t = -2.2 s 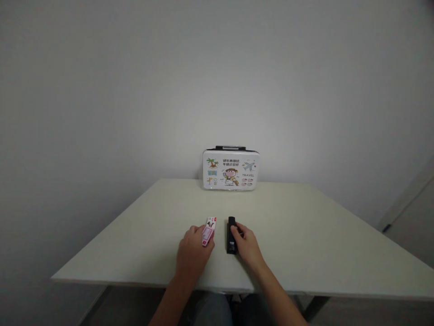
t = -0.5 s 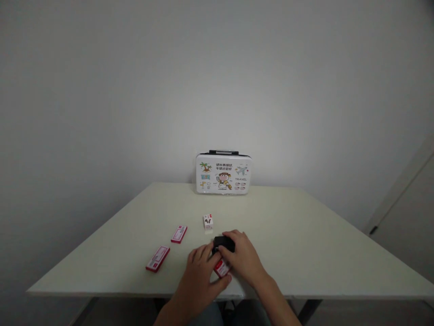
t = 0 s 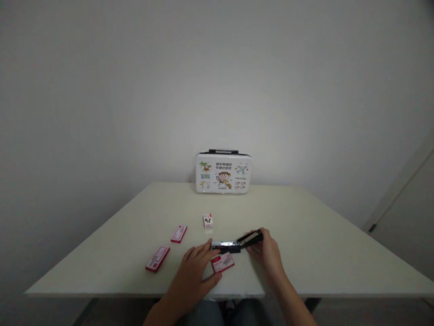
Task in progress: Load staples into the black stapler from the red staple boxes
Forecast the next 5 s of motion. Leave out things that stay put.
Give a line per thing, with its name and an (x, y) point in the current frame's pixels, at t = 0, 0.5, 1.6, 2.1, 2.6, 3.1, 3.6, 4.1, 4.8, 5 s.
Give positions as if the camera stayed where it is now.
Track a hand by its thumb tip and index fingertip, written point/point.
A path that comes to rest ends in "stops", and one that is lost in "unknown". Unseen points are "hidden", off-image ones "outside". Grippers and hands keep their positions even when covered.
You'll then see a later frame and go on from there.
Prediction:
black stapler: (234, 245) (231, 245) (231, 245) (231, 245) (230, 245) (220, 242) (218, 244) (225, 245) (218, 238) (220, 240)
red staple box: (179, 234) (179, 234) (179, 234) (179, 234) (179, 234) (179, 234) (179, 234) (180, 233) (202, 228) (202, 229)
red staple box: (222, 263) (222, 263) (212, 262) (227, 264) (224, 268) (224, 268) (171, 261) (183, 252) (212, 240) (214, 241)
left hand: (218, 277)/(220, 252) (214, 275)/(215, 259) (213, 276)/(215, 251) (203, 264)/(201, 266) (224, 270)/(222, 252) (230, 274)/(222, 253) (175, 259)/(163, 258) (184, 254)/(187, 229) (212, 242)/(214, 228) (213, 243)/(214, 229)
right hand: (263, 227)/(252, 234) (232, 257)/(237, 267) (213, 251)/(211, 254) (238, 274)/(242, 270) (255, 254)/(260, 245) (220, 247)/(224, 242) (221, 247)/(225, 241) (226, 243)/(224, 237) (218, 231)/(215, 231) (217, 232)/(215, 233)

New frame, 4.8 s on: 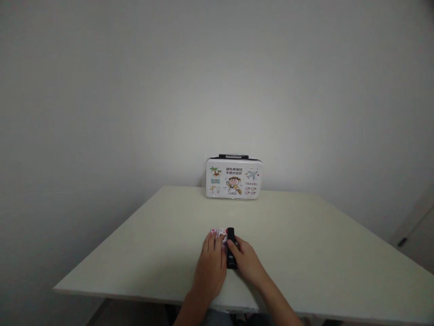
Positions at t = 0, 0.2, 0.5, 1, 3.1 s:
black stapler: (231, 247) (233, 248) (279, 246) (311, 250) (311, 250)
red staple box: (213, 235) (214, 235) (254, 234) hidden (283, 237)
red staple box: (224, 247) (225, 249) (255, 252) (305, 258) (304, 256)
small white box: (222, 234) (223, 235) (264, 234) (294, 236) (295, 236)
left hand: (223, 249)/(225, 235) (224, 251)/(226, 236) (275, 252)/(268, 232) (295, 246)/(279, 226) (224, 251)/(223, 235)
right hand: (230, 239)/(226, 238) (230, 240)/(226, 241) (277, 240)/(276, 247) (322, 239)/(318, 243) (252, 247)/(253, 233)

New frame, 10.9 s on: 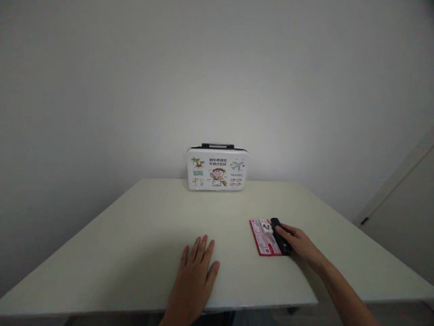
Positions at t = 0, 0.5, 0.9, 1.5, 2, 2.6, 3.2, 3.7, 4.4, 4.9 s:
black stapler: (281, 236) (223, 238) (224, 239) (221, 240) (183, 245) (161, 244) (165, 244) (209, 234) (219, 232) (219, 232)
red staple box: (256, 226) (201, 229) (201, 229) (200, 230) (163, 232) (141, 233) (141, 235) stops
red staple box: (262, 244) (202, 250) (202, 252) (202, 251) hidden hidden hidden (127, 265) stops
red staple box: (273, 244) (212, 249) (211, 250) (212, 250) hidden hidden (145, 255) (144, 259) (144, 259) (147, 259)
small white box: (267, 225) (210, 228) (210, 228) (210, 227) (173, 230) (152, 231) (152, 234) stops
left hand: (215, 264)/(217, 242) (211, 260)/(205, 237) (212, 260)/(207, 239) (210, 254)/(204, 233) (172, 252)/(175, 233) (149, 253)/(156, 234) (148, 253)/(150, 236) (206, 267)/(206, 243) (204, 261)/(204, 239) (154, 266)/(153, 253)
right hand: (276, 228)/(272, 229) (221, 230)/(219, 227) (222, 235)/(224, 226) (218, 234)/(222, 232) (177, 242)/(187, 239) (155, 240)/(167, 238) (160, 243)/(172, 236) (206, 236)/(207, 229) (239, 215)/(232, 216) (247, 245)/(245, 240)

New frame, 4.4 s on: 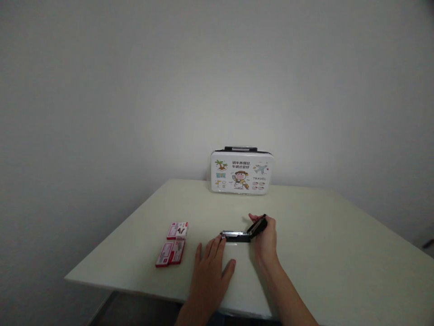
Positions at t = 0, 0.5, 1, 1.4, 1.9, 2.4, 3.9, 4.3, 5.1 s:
black stapler: (244, 235) (244, 235) (244, 235) (244, 235) (244, 235) (244, 235) (244, 246) (240, 242) (242, 249)
red staple box: (176, 251) (179, 252) (244, 261) (239, 263) (250, 262) (245, 263) (243, 263) (243, 263) (232, 257)
left hand: (230, 262)/(229, 240) (185, 259)/(183, 246) (230, 272)/(232, 254) (227, 271)/(229, 247) (228, 269)/(227, 247) (224, 247)/(224, 239) (233, 254)/(231, 243) (223, 249)/(227, 243) (235, 277)/(231, 239)
right hand: (265, 219)/(257, 219) (275, 251)/(273, 246) (251, 254)/(260, 266) (245, 259)/(242, 262) (258, 262)/(253, 255) (245, 270)/(239, 261) (259, 237)/(257, 233) (244, 246)/(244, 246) (242, 245)/(241, 246)

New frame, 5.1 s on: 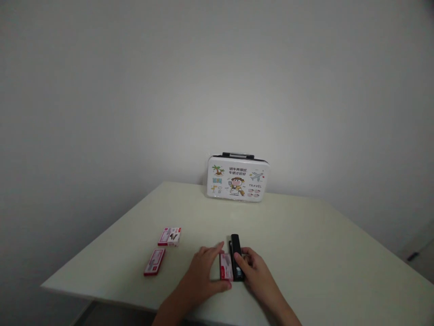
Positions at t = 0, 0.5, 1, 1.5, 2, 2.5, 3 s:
black stapler: (236, 257) (236, 258) (236, 256) (236, 257) (237, 257) (237, 258) (245, 259)
red staple box: (165, 236) (165, 236) (165, 236) (162, 247) (227, 260) (227, 261) (234, 263)
red staple box: (155, 262) (169, 271) (228, 263) (228, 270) (228, 270) (228, 270) (237, 279)
red staple box: (226, 266) (227, 275) (227, 275) (227, 275) (227, 275) (227, 275) (237, 284)
small white box: (174, 235) (174, 235) (174, 235) (174, 235) (174, 235) (178, 235) (234, 243)
left hand: (228, 287)/(225, 247) (174, 282)/(169, 257) (235, 291)/(234, 254) (162, 255)/(165, 237) (231, 281)/(234, 247) (177, 228)/(176, 230) (230, 238)/(232, 245)
right hand: (236, 253)/(235, 255) (237, 254)/(235, 255) (237, 254)/(236, 254) (237, 254)/(235, 255) (237, 254)/(236, 256) (231, 281)/(239, 253) (237, 285)/(235, 264)

